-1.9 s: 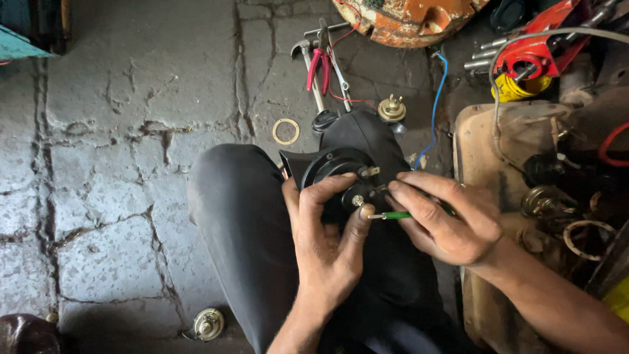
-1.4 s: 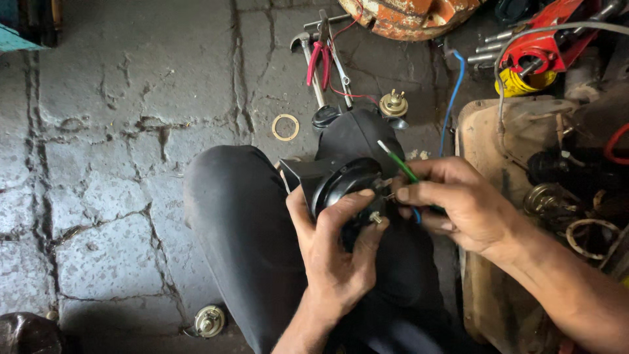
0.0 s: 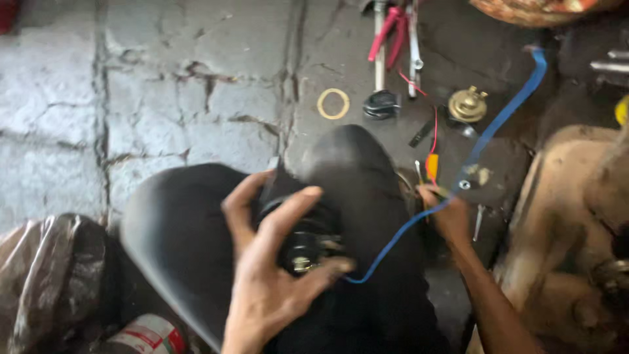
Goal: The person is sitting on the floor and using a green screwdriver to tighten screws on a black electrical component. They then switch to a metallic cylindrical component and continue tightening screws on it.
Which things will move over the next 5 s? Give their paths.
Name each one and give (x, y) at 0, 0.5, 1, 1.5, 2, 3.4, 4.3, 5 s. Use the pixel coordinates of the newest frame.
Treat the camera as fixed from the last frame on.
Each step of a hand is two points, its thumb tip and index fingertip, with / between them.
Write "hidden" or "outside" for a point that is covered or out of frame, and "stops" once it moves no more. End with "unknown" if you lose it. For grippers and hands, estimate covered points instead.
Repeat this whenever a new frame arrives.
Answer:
black horn: (300, 226) (326, 202) (344, 204) (341, 226) (337, 226) (313, 201) (318, 195) (319, 196)
green screwdriver: (442, 192) (451, 220) (467, 268) (453, 300) (442, 297) (436, 281) (439, 265) (445, 262)
red wire: (434, 113) (427, 113) (415, 114) (437, 141) (431, 141) (428, 100) (442, 90) (447, 90)
left hand: (342, 261)/(310, 197) (358, 262)/(337, 217) (356, 260)/(348, 210) (380, 278)/(359, 200) (378, 277)/(359, 200) (380, 228)/(280, 183) (384, 222)/(285, 190) (383, 222)/(289, 195)

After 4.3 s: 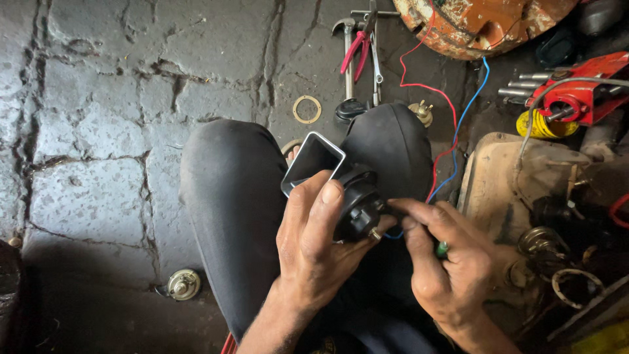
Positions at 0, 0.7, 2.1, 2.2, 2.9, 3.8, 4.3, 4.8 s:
black horn: (342, 193) (343, 194) (341, 185) (341, 183) (343, 178) (340, 180) (345, 179) (340, 179)
green screwdriver: (442, 251) (447, 248) (449, 234) (447, 233) (411, 216) (402, 206) (403, 198) (424, 203)
red wire: (451, 102) (451, 104) (448, 95) (448, 94) (406, 97) stops
left hand: (390, 219)/(333, 182) (390, 219)/(337, 186) (387, 212)/(338, 189) (386, 212)/(338, 181) (378, 212)/(345, 143) (382, 216)/(366, 152) stops
right hand: (415, 219)/(401, 199) (416, 218)/(402, 198) (411, 215)/(394, 197) (413, 216)/(402, 195) (405, 234)/(415, 214) (403, 223)/(409, 205) (424, 224)/(417, 203) (413, 215)/(415, 197)

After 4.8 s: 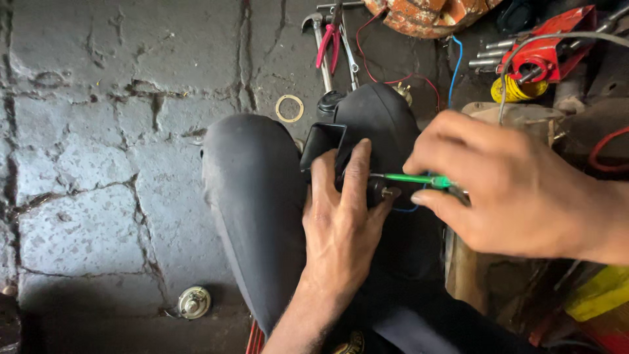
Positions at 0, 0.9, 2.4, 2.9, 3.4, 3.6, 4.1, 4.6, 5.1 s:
black horn: (344, 172) (345, 172) (353, 185) (351, 187) (349, 188) (351, 187) (347, 191) (344, 192) (341, 194)
green screwdriver: (430, 181) (435, 180) (421, 157) (421, 168) (421, 168) (421, 167) (431, 145) (429, 158) (424, 164)
left hand: (389, 200)/(364, 139) (391, 199)/(362, 137) (397, 203)/(365, 160) (396, 205)/(363, 163) (394, 205)/(362, 163) (394, 207)/(363, 164) (391, 208)/(359, 165) (390, 208)/(356, 166) (387, 210)/(353, 168)
right hand: (422, 195)/(421, 177) (420, 198)/(412, 171) (454, 154)/(453, 150) (480, 169)/(455, 175) (490, 177)/(458, 189) (480, 177)/(448, 186) (429, 158)/(414, 133) (432, 152)/(470, 77) (434, 167)/(471, 121)

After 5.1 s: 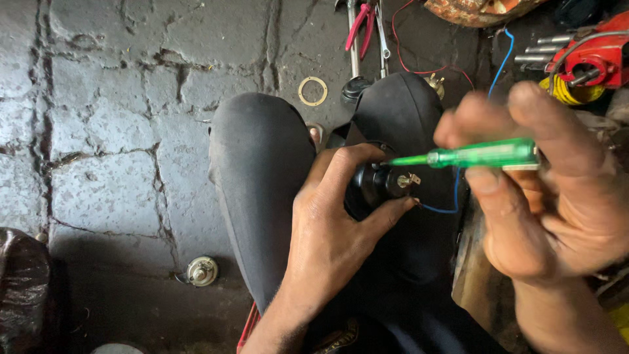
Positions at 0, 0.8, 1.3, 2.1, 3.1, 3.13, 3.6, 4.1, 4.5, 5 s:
green screwdriver: (459, 156) (445, 160) (448, 155) (441, 171) (424, 176) (425, 174) (417, 180) (408, 184) (420, 195) (444, 200)
left hand: (409, 202)/(378, 153) (407, 204)/(375, 153) (406, 205)/(374, 155) (406, 208)/(375, 163) (395, 214)/(369, 167) (395, 215)/(369, 167) (396, 213)/(372, 166) (397, 213)/(376, 166) (394, 216)/(377, 169) (397, 214)/(379, 169)
right hand: (469, 162)/(523, 112) (454, 145)/(498, 94) (452, 155)/(486, 92) (500, 180)/(456, 151) (461, 204)/(448, 177) (459, 200)/(450, 173) (452, 199)/(438, 170) (449, 211)/(441, 179) (445, 213)/(402, 184) (430, 209)/(405, 174)

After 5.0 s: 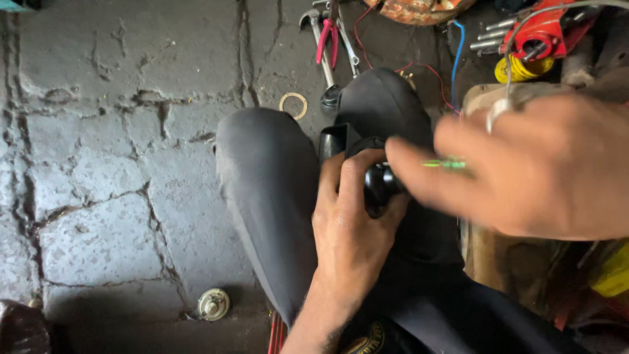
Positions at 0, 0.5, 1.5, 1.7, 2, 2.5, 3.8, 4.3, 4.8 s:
green screwdriver: (444, 164) (414, 159) (412, 164) (416, 161) (412, 166) (422, 159) (400, 160) (441, 160) (401, 151)
left hand: (403, 191)/(380, 151) (407, 189)/(380, 151) (404, 192)/(377, 154) (408, 192)/(379, 154) (406, 196)/(382, 157) (406, 189)/(374, 154) (400, 188)/(348, 150) (408, 187)/(349, 143) (401, 180)/(348, 141)
right hand: (433, 176)/(404, 150) (441, 179)/(435, 152) (434, 177)/(417, 155) (424, 173)/(424, 155) (452, 182)/(450, 161) (444, 158)/(444, 140) (439, 180)/(407, 150) (444, 165)/(412, 147) (424, 156)/(420, 144)

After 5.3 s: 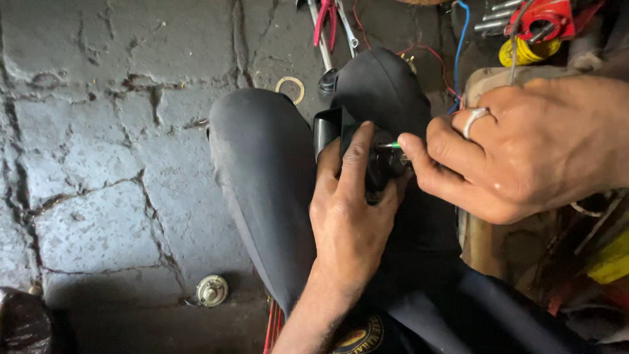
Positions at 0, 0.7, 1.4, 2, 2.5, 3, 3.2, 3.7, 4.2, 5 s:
black horn: (366, 154) (372, 156) (375, 155) (357, 160) (327, 190) (316, 209) (338, 178) (351, 149) (360, 153) (357, 153)
green screwdriver: (396, 146) (400, 148) (440, 140) (399, 144) (456, 122) (443, 117) (457, 96) (481, 189) (433, 189) (423, 195)
red wire: (411, 48) (411, 48) (411, 48) (411, 48) (411, 48) (412, 47) (410, 41) (406, 28) (416, 35) (412, 42)
left hand: (395, 178)/(366, 122) (406, 184)/(371, 126) (409, 178)/(373, 125) (388, 178)/(348, 130) (330, 179)/(329, 177) (324, 200)/(315, 189) (354, 184)/(330, 150) (399, 174)/(364, 116) (402, 182)/(370, 119) (398, 184)/(370, 124)
right hand: (451, 155)/(419, 136) (453, 153)/(412, 129) (462, 163)/(420, 127) (419, 136)/(417, 127) (463, 119)/(447, 103) (448, 111)/(448, 109) (446, 93)/(450, 92) (441, 173)/(445, 162) (417, 175)/(415, 162) (413, 181)/(407, 166)

